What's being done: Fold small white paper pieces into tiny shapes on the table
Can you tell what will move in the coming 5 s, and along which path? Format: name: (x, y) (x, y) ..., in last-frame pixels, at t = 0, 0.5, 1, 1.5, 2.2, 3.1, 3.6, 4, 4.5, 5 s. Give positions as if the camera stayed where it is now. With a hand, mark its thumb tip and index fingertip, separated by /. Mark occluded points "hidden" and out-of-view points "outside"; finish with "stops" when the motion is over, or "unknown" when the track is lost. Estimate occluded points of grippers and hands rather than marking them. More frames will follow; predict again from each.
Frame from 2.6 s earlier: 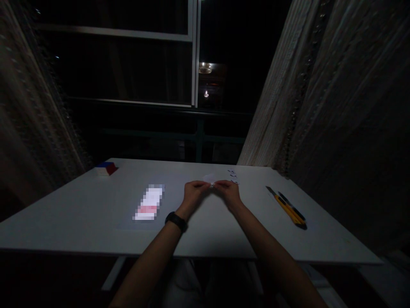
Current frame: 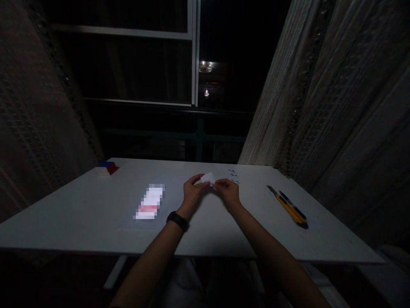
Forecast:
left hand: (211, 183)/(205, 175) (210, 182)/(204, 176) (211, 184)/(206, 176) (214, 190)/(209, 179) (215, 188)/(210, 183) (213, 191)/(206, 183) (213, 193)/(206, 185) (216, 193)/(208, 183) (215, 192)/(208, 183) (212, 190)/(212, 191)
right hand: (213, 184)/(215, 184) (212, 186)/(217, 181) (213, 184)/(218, 181) (214, 188)/(220, 183) (216, 186)/(220, 182) (215, 187)/(221, 183) (215, 188)/(221, 184) (216, 187)/(221, 184) (216, 188)/(223, 183) (220, 185)/(227, 181)

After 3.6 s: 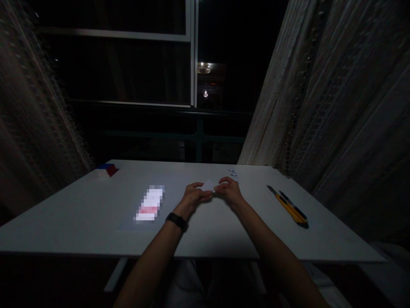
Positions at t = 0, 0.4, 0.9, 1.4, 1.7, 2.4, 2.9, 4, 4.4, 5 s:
small folded white paper: (209, 186) (209, 186) (210, 186) (214, 183) (213, 185) (214, 200) (212, 200) (213, 195) (212, 194) (212, 198)
left hand: (212, 193)/(205, 185) (215, 193)/(207, 183) (214, 193)/(207, 184) (211, 190)/(212, 192) (212, 191)/(206, 182) (215, 210)/(217, 196) (218, 211)/(218, 197) (221, 206)/(217, 190) (220, 204)/(217, 190) (217, 190)/(214, 192)
right hand: (214, 189)/(220, 184) (215, 188)/(221, 184) (216, 188)/(222, 183) (219, 185)/(226, 181) (219, 187)/(224, 183) (220, 199)/(221, 192) (217, 201)/(219, 193) (216, 196)/(216, 189) (215, 193)/(213, 187) (215, 192)/(218, 184)

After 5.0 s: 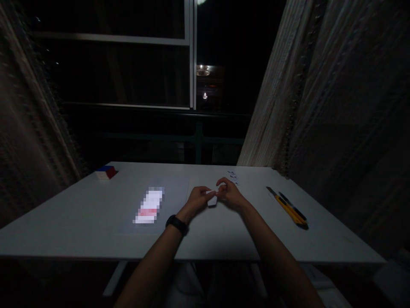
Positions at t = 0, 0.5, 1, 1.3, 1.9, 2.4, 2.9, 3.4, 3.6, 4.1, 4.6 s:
left hand: (217, 192)/(214, 195) (216, 194)/(213, 194) (213, 192)/(211, 192) (212, 190)/(209, 190) (211, 189)/(209, 190) (208, 185)/(205, 187) (211, 188)/(206, 187) (212, 191)/(207, 190) stops
right hand: (215, 195)/(217, 186) (212, 200)/(214, 188) (209, 198)/(212, 189) (208, 199)/(211, 189) (208, 199)/(212, 188) (210, 193)/(211, 197) (211, 195)/(212, 197) (210, 196)/(213, 197) (209, 195)/(213, 196) (210, 196)/(214, 196) (211, 198)/(211, 200)

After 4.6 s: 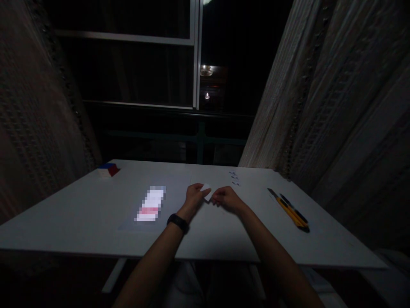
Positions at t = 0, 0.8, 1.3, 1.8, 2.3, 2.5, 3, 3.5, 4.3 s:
small folded white paper: (208, 194) (210, 191) (209, 189) (209, 189) (207, 188) (209, 188) (206, 197) (206, 196) (203, 187)
left hand: (213, 190)/(208, 190) (217, 200)/(215, 187) (215, 197)/(210, 183) (214, 198)/(207, 187) (214, 196)/(209, 192) (214, 198)/(213, 189) (211, 187)/(209, 189) (209, 186)/(208, 191) (200, 179)/(201, 181)
right hand: (212, 197)/(213, 200) (217, 197)/(218, 199) (217, 193)/(218, 196) (216, 194)/(216, 194) (211, 194)/(213, 196) (212, 194)/(216, 197) (208, 198)/(213, 200) (208, 200)/(214, 202) (207, 190)/(208, 189)

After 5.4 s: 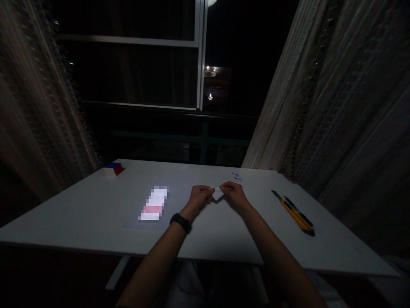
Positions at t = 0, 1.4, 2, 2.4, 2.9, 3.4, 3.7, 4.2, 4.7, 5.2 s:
small folded white paper: (217, 193) (217, 187) stops
left hand: (217, 189)/(215, 194) (213, 191)/(213, 188) (214, 189)/(212, 189) (216, 187)/(214, 189) (217, 188)/(216, 186) (216, 187)/(214, 186) (216, 185)/(217, 189) (216, 188)/(216, 190) (220, 189)/(217, 192) (221, 193)/(217, 193)

